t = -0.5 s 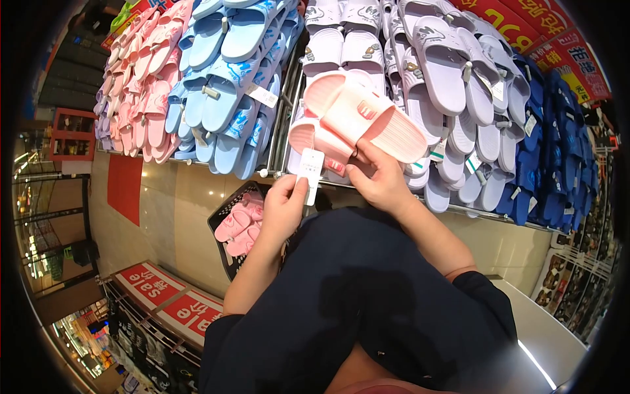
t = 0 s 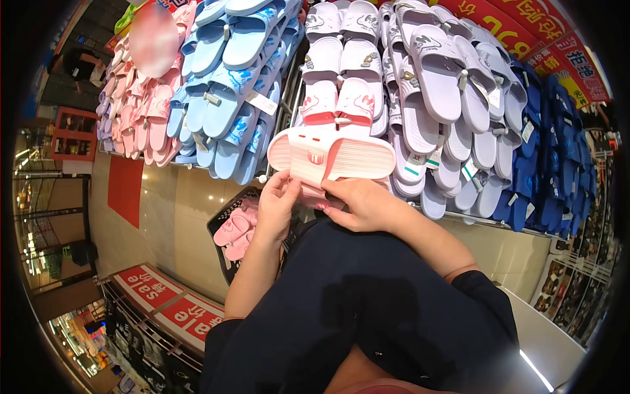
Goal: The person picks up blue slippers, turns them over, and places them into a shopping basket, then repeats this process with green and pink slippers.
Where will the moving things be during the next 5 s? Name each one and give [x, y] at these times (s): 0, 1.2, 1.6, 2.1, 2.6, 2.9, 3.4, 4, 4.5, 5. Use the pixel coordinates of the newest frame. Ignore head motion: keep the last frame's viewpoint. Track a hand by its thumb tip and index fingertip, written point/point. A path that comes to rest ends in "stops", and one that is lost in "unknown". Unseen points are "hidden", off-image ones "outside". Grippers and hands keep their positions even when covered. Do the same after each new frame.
pair of peach-pink slippers: [329, 164] [247, 226] [210, 256] [226, 252] [229, 239] stops
pair of pink slippers with red cartoon print: [338, 104] [338, 104] [338, 104] [338, 104] [338, 104] [338, 114] [314, 152] [317, 161] [285, 159] [276, 166]
left hand: [297, 180]/[298, 169] [255, 232]/[255, 226] [216, 258]/[213, 263] [243, 256]/[240, 251] [280, 234]/[275, 228] [282, 232]/[278, 223] [296, 177]/[277, 151] [275, 170]/[283, 157] [246, 173]/[254, 167] [238, 180]/[246, 169]
right hand: [331, 211]/[328, 193] [307, 203]/[301, 185] [298, 226]/[284, 203] [307, 216]/[302, 197] [330, 136]/[344, 124] [323, 119]/[337, 110] [319, 195]/[306, 171] [361, 171]/[366, 118] [350, 185]/[343, 173] [382, 155]/[346, 154]

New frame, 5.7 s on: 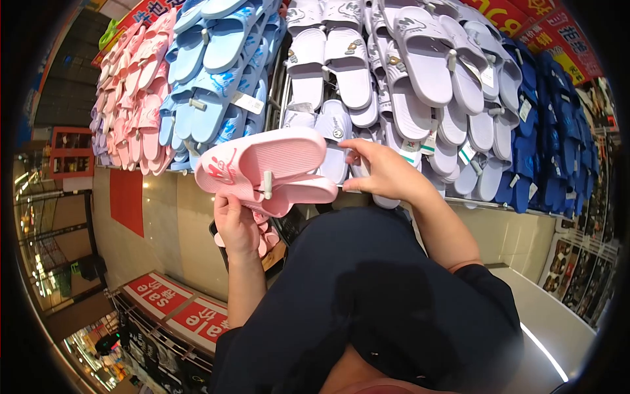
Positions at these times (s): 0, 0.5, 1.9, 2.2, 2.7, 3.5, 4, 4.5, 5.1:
pair of pink slippers with red cartoon print: [266, 172] [260, 212] [223, 246] [223, 253] [226, 259] [191, 265] [168, 256] [142, 232] [147, 212]
black shopping basket with blue handle: [252, 242] [252, 242] [252, 242] [252, 242] [250, 251] [225, 245] [200, 239] [175, 227] [155, 215]
left hand: [228, 195]/[234, 182] [248, 222]/[249, 220] [259, 243]/[255, 235] [279, 290]/[266, 284] [280, 308]/[263, 309] [253, 297]/[232, 282] [217, 276]/[199, 264] [173, 255]/[163, 247] [144, 221]/[144, 223]
right hand: [346, 184]/[344, 150] [318, 200]/[309, 190] [299, 224]/[293, 210] [317, 241]/[307, 227] [316, 272]/[305, 262] [245, 273]/[237, 267] [204, 253]/[199, 249] [170, 239]/[170, 235] [145, 230]/[146, 224]

